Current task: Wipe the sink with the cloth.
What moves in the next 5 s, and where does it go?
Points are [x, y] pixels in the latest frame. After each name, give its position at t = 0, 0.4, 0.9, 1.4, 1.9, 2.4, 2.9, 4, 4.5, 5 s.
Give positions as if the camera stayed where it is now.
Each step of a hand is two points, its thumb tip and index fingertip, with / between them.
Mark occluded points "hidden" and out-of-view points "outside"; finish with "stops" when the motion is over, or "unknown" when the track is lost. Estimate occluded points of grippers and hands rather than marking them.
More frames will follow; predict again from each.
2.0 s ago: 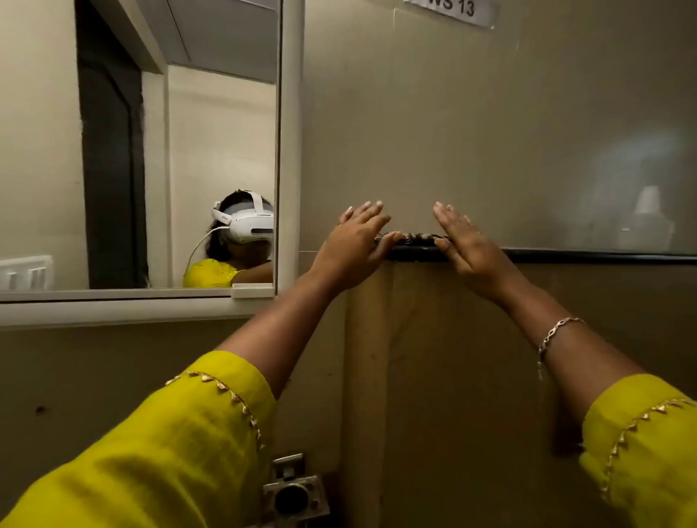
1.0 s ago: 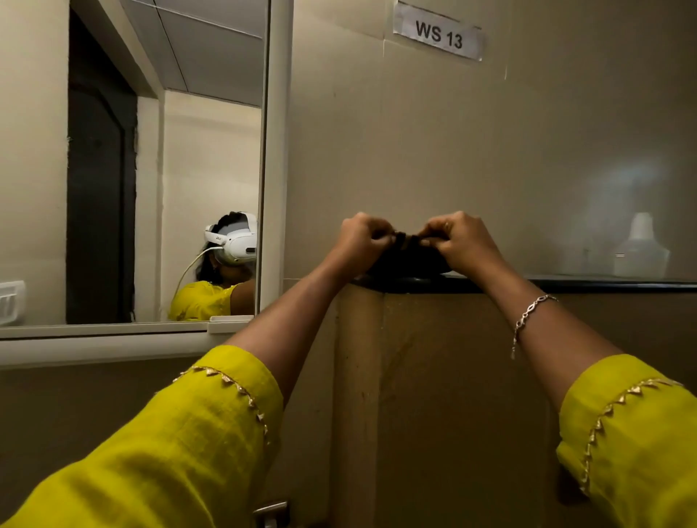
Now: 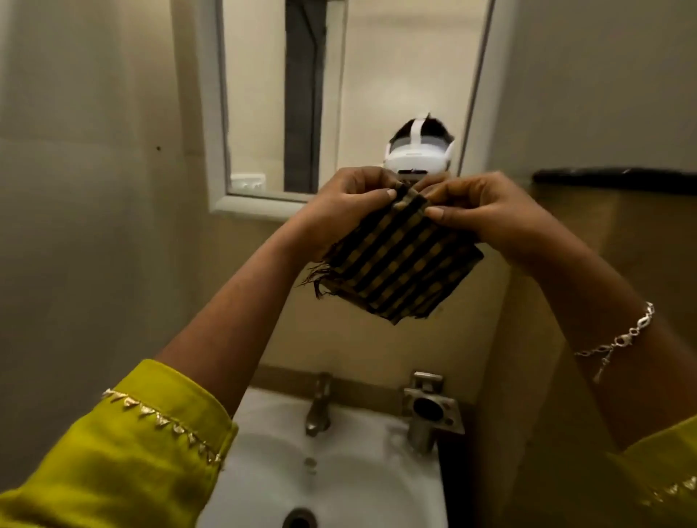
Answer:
black and tan checkered cloth: [396, 259] [304, 375] [273, 449] [247, 380] [282, 425] [291, 418] [284, 420] [206, 416] [220, 427] [287, 428]
left hand: [395, 190]/[405, 200] [307, 314]/[317, 323] [215, 420]/[210, 411] [162, 527]/[161, 474] [169, 517]/[159, 472] [177, 510]/[156, 469] outside/[161, 502] outside/[161, 497] outside/[151, 497] [153, 523]/[146, 470]
right hand: [427, 209]/[416, 213] [320, 362]/[315, 348] [277, 429]/[273, 428] [262, 380]/[257, 373] [262, 470]/[268, 420] [283, 474]/[285, 443] [256, 438]/[271, 442] [182, 431]/[181, 423] [199, 454]/[204, 440] [284, 475]/[279, 432]

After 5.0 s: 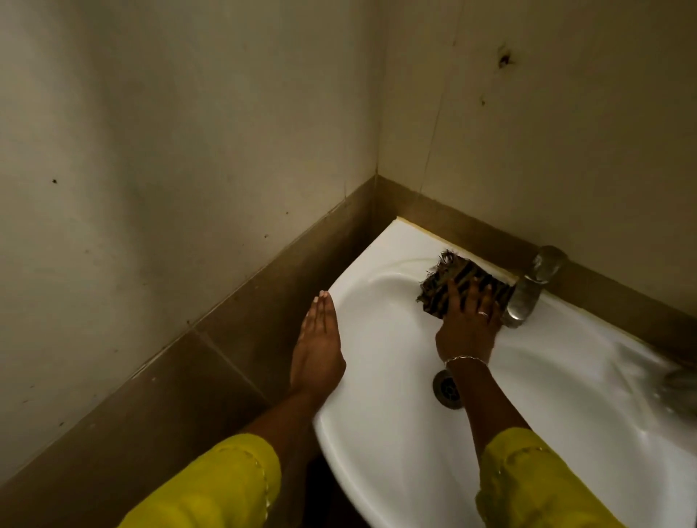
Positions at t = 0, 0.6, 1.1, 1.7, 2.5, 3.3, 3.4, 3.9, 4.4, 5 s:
black and tan checkered cloth: [464, 288] [400, 258] [343, 293] [334, 320] [349, 419] outside outside outside outside [657, 456]
left hand: [325, 334]/[319, 287] [332, 329]/[315, 289] [316, 307]/[295, 296] [290, 340]/[309, 341] [338, 364]/[315, 349] [411, 463]/[384, 452] [412, 469]/[375, 468] [415, 490]/[380, 462] [411, 480]/[384, 455] [407, 473]/[382, 452]
right hand: [452, 336]/[455, 291] [377, 274]/[379, 246] [311, 315]/[311, 299] [297, 332]/[316, 286] [325, 420]/[329, 374] outside/[418, 518] outside outside outside/[592, 504] [621, 464]/[669, 421]

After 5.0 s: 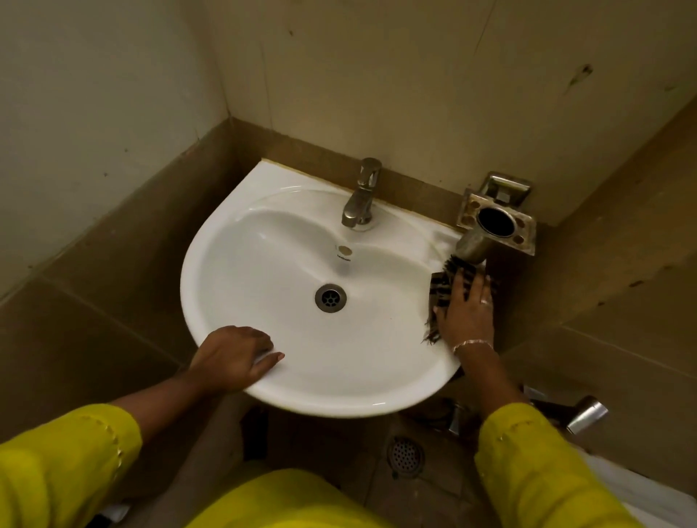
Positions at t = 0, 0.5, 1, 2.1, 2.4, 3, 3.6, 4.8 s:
black and tan checkered cloth: [457, 298] [454, 269] [440, 245] [363, 244] [337, 224] [243, 228] [238, 251] [202, 314]
left hand: [279, 351]/[266, 350] [279, 350]/[265, 353] [281, 353]/[267, 355] [285, 353]/[269, 355] [284, 354]/[268, 353] [282, 349]/[262, 353] [264, 349]/[259, 356] [266, 332]/[248, 288]
right hand: [438, 311]/[463, 273] [430, 277]/[458, 254] [415, 239]/[448, 227] [328, 272]/[343, 243] [302, 229]/[324, 205] [224, 236]/[219, 216] [211, 238]/[232, 221] [215, 321]/[206, 317]

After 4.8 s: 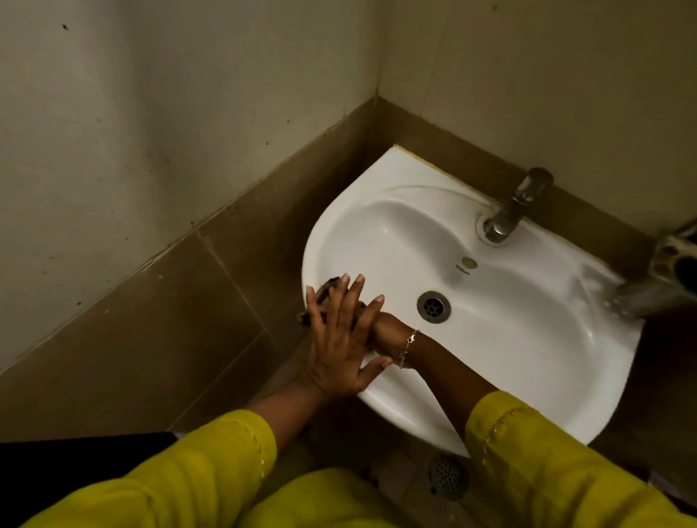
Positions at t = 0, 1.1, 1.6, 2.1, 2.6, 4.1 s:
black and tan checkered cloth: [325, 302] [548, 395] [521, 296] [464, 259] [452, 253] [375, 337]
left hand: [397, 343]/[381, 289] [395, 321]/[354, 305] [392, 318]/[354, 314] [388, 323]/[355, 313] [388, 318]/[360, 302] [388, 301]/[368, 276]
right hand: [338, 313]/[326, 304] [540, 416]/[513, 407] [575, 343]/[539, 326] [491, 288]/[466, 278] [450, 282]/[431, 254] [347, 346]/[338, 321]

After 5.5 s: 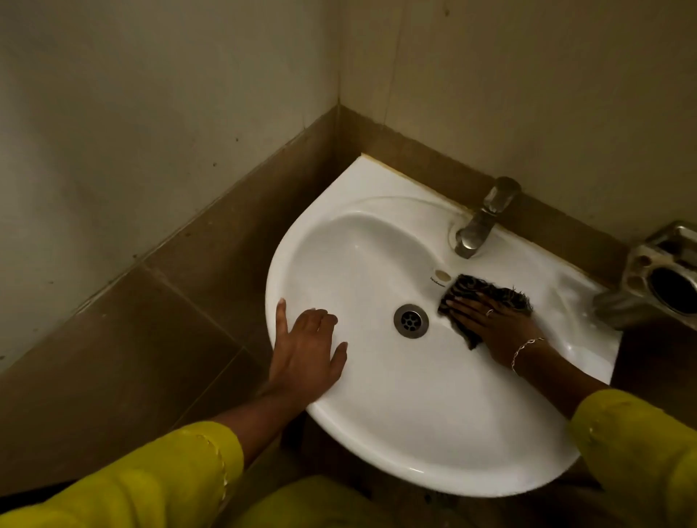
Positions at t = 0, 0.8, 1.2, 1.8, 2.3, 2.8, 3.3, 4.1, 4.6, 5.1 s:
black and tan checkered cloth: [480, 307] [378, 273] [335, 287] [366, 382] [500, 405] [469, 309] [384, 292] [398, 382] [490, 359] [438, 331]
left hand: [341, 343]/[330, 328] [355, 334]/[331, 313] [357, 328]/[332, 298] [354, 329]/[331, 310] [341, 342]/[321, 336] [339, 343]/[325, 341] [335, 341]/[325, 335] [342, 328]/[323, 312] [346, 324]/[324, 316] [347, 325]/[328, 314]
right hand: [469, 322]/[460, 310] [360, 298]/[353, 255] [305, 293]/[308, 262] [333, 400]/[329, 359] [471, 423]/[440, 392] [466, 332]/[438, 294] [361, 300]/[354, 267] [385, 394]/[366, 363] [460, 363]/[447, 329] [400, 330]/[415, 296]

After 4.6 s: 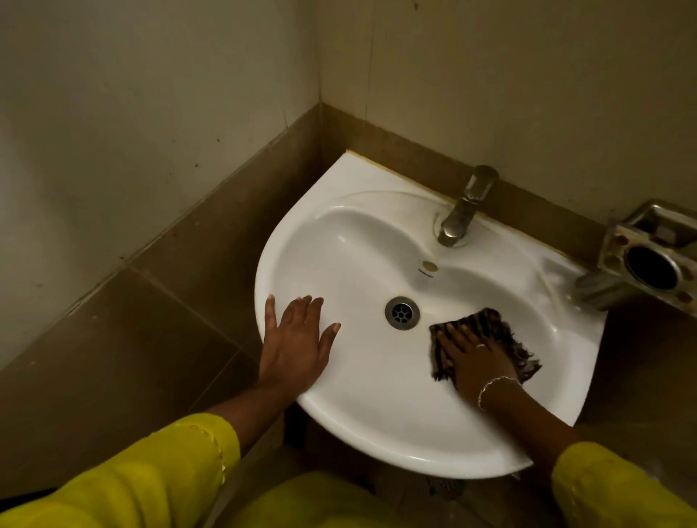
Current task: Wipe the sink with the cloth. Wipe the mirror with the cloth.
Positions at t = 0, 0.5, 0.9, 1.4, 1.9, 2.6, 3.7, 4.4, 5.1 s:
black and tan checkered cloth: [480, 346] [429, 322] [379, 294] [380, 343] [456, 337] [462, 334] [375, 370] [498, 262] hidden
left hand: [334, 316]/[314, 310] [335, 318]/[318, 309] [333, 316]/[317, 307] [332, 321]/[316, 307] [331, 322]/[317, 308] [331, 325]/[318, 312] [338, 324]/[322, 314] [447, 102]/[452, 128] unknown
right hand: [451, 352]/[437, 319] [392, 322]/[405, 288] [350, 300]/[347, 269] [354, 356]/[343, 331] [425, 354]/[414, 321] [420, 344]/[433, 308] [374, 353]/[362, 344] [596, 272]/[504, 209] unknown

